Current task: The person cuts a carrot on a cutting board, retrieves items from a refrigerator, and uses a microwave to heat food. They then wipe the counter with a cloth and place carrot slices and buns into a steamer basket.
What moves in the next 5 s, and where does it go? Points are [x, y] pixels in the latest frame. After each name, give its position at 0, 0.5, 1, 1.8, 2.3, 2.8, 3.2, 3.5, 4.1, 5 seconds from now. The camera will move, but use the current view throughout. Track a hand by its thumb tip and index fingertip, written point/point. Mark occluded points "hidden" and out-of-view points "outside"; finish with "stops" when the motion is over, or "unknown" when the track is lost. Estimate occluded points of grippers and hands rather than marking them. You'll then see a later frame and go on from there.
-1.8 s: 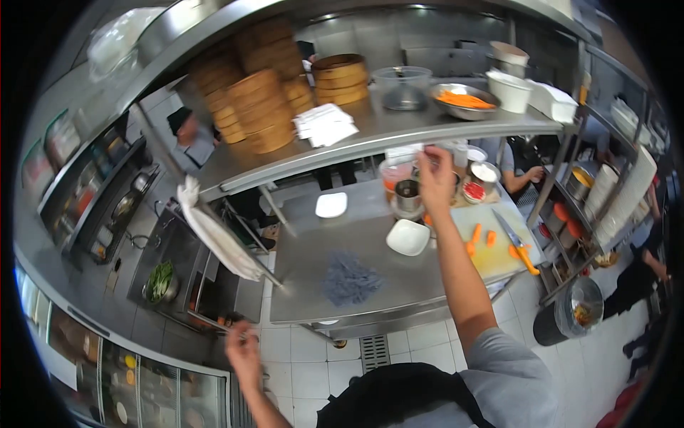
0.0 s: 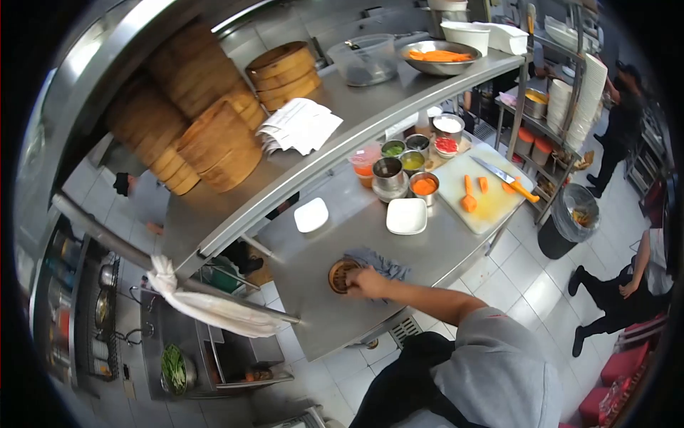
white paper order ticket: hidden [355, 171] [264, 267] [313, 331] [320, 338] [270, 251] [257, 243] stops

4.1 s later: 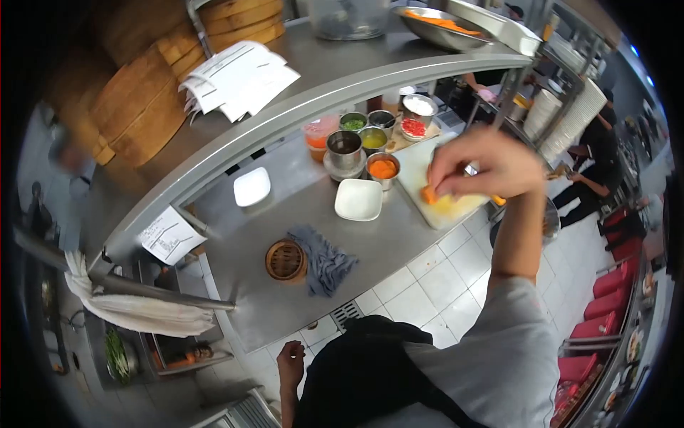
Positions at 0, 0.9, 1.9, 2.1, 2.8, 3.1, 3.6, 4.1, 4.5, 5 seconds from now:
round dark perforated steamer liner: hidden hidden hidden hidden [261, 266] [279, 259] [278, 260] [287, 265] stops
round carrot slices: [382, 168] hidden hidden hidden [384, 160] [371, 174] [289, 256] stops
left hand: [301, 344]/[300, 341] outside unknown
right hand: [446, 184]/[437, 181] [376, 173]/[376, 171] unknown

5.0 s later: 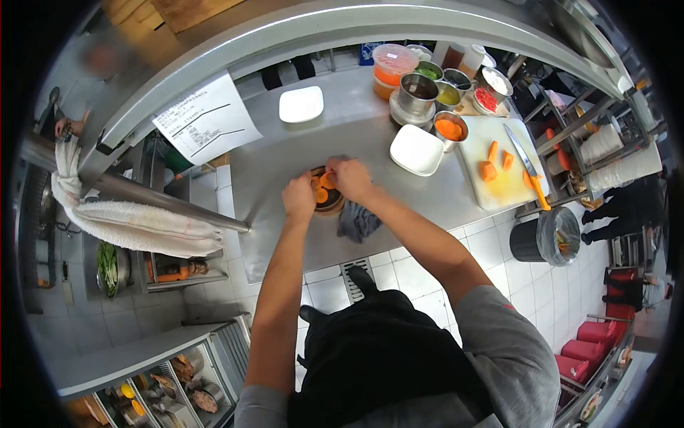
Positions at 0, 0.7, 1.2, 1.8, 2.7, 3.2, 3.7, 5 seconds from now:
left hand: [311, 179]/[310, 175] [315, 211]/[311, 202] [180, 404]/[181, 403] unknown
right hand: [331, 173]/[331, 168] [441, 121]/[441, 114] [289, 232]/[284, 230] outside unknown

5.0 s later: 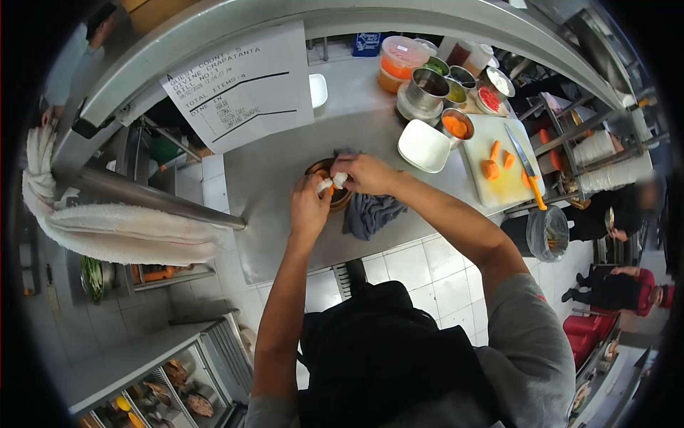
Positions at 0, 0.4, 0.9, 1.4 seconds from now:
small white buns: [332, 182] [333, 178] [388, 184] [341, 199]
left hand: [328, 187]/[322, 178] [325, 173]/[321, 163] [307, 192]/[306, 186] [329, 200]/[331, 190]
right hand: [346, 183]/[335, 172] [343, 182]/[335, 170] [391, 169]/[381, 169] [341, 209]/[342, 185]

